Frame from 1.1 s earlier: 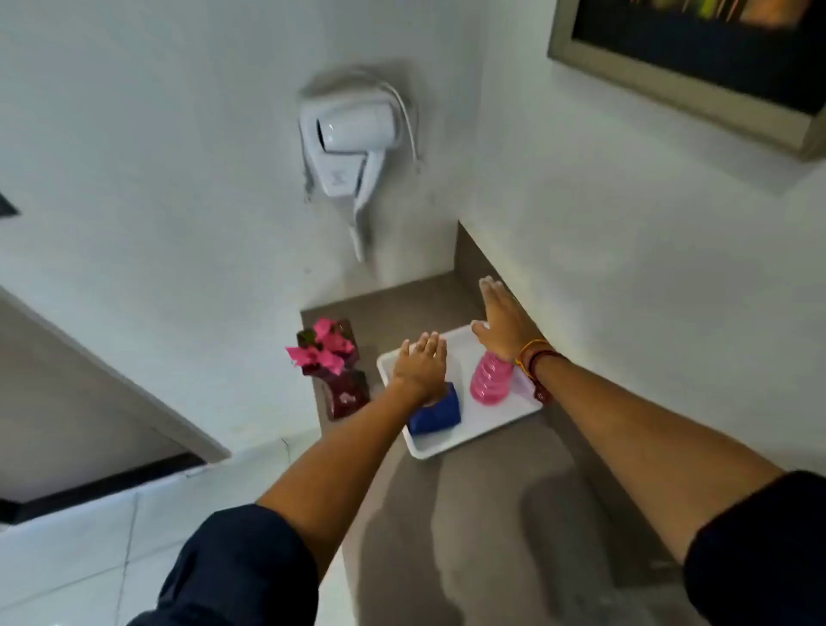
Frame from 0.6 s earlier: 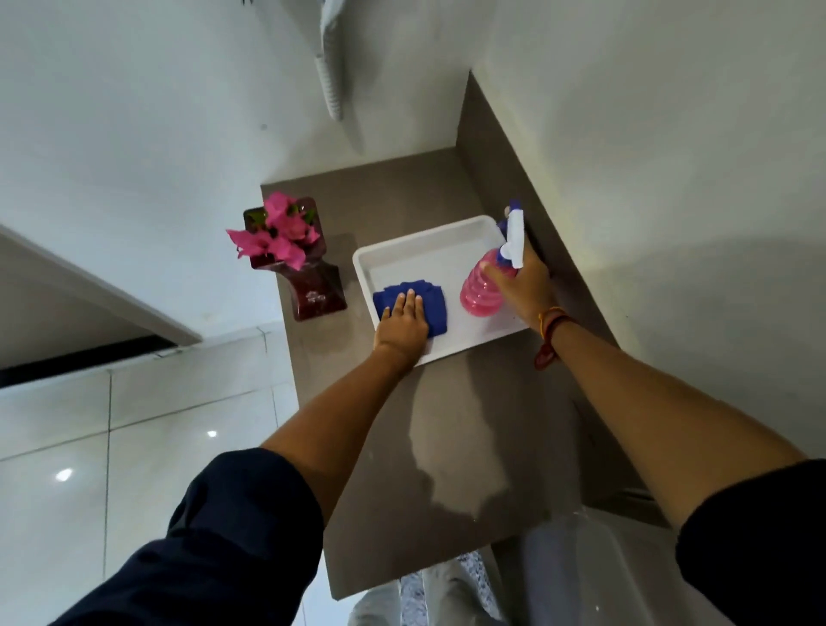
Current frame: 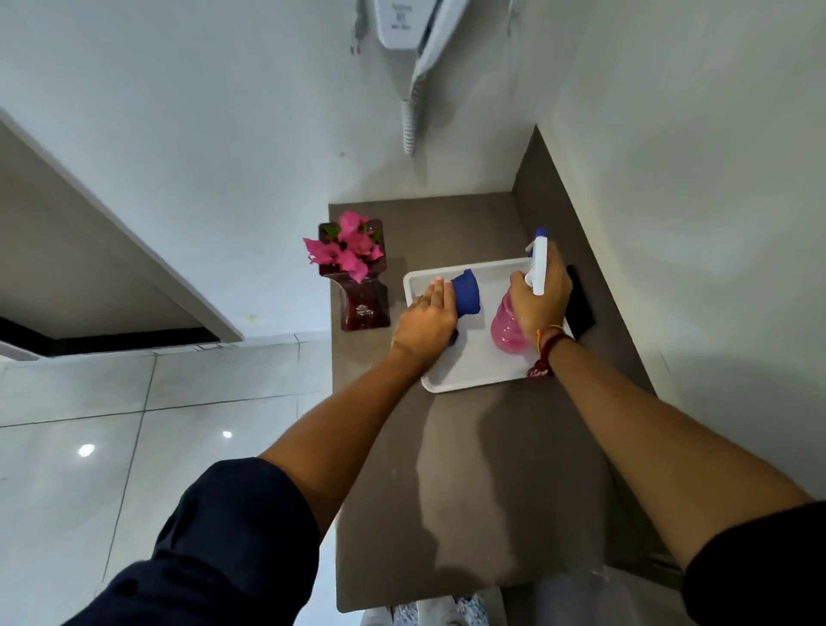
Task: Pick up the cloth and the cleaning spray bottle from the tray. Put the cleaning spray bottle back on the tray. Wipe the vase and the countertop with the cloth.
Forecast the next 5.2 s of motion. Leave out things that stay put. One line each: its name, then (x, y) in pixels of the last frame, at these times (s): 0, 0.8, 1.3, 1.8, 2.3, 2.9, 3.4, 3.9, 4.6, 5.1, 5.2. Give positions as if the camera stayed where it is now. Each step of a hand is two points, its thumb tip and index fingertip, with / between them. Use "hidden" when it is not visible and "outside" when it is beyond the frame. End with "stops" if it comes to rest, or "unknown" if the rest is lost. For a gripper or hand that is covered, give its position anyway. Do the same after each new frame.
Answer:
blue cloth: (457, 297) (315, 354) (357, 336) (406, 320) (398, 323) (376, 356) (338, 289) (362, 308) (363, 306) (348, 316) (357, 311)
pink spray bottle: (518, 310) (381, 429) (433, 363) (519, 313) (534, 317) stops
left hand: (445, 320)/(441, 282) (295, 396)/(298, 371) (330, 371)/(335, 342) (377, 348)/(382, 312) (380, 348)/(382, 318) (382, 338)/(362, 334) (364, 296)/(346, 295) (377, 319)/(371, 321) (376, 322)/(361, 305) (367, 324)/(345, 313) (378, 322)/(357, 313)
right hand: (517, 272)/(534, 250) (354, 382)/(354, 377) (419, 323)/(429, 294) (519, 275)/(545, 246) (521, 317)/(562, 304) (367, 267)/(378, 204) (375, 272)/(372, 213) stops

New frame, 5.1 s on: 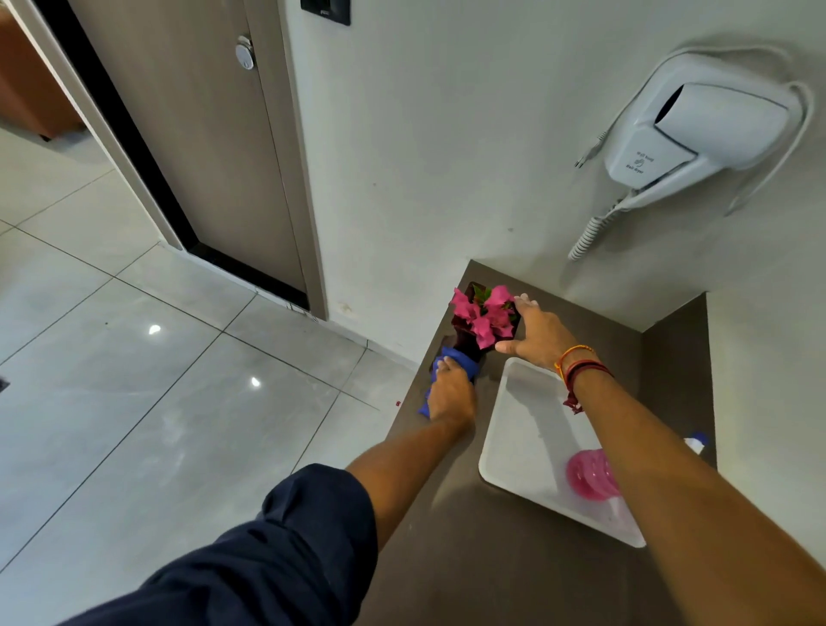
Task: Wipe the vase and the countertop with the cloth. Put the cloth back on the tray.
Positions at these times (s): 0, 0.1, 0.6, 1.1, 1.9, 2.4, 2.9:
blue cloth: (450, 368) (460, 368) (455, 373) (449, 386) (437, 372) (543, 403) (545, 434)
left hand: (461, 383)/(446, 362) (472, 387)/(456, 368) (455, 381)/(447, 385) (459, 405)/(455, 375) (428, 382)/(427, 374) (533, 426)/(552, 393) (523, 411)/(523, 407)
right hand: (498, 349)/(518, 297) (496, 348)/(518, 297) (498, 349)/(517, 296) (497, 349)/(519, 296) (494, 349)/(513, 296) (564, 386)/(543, 391) (570, 430)/(563, 427)

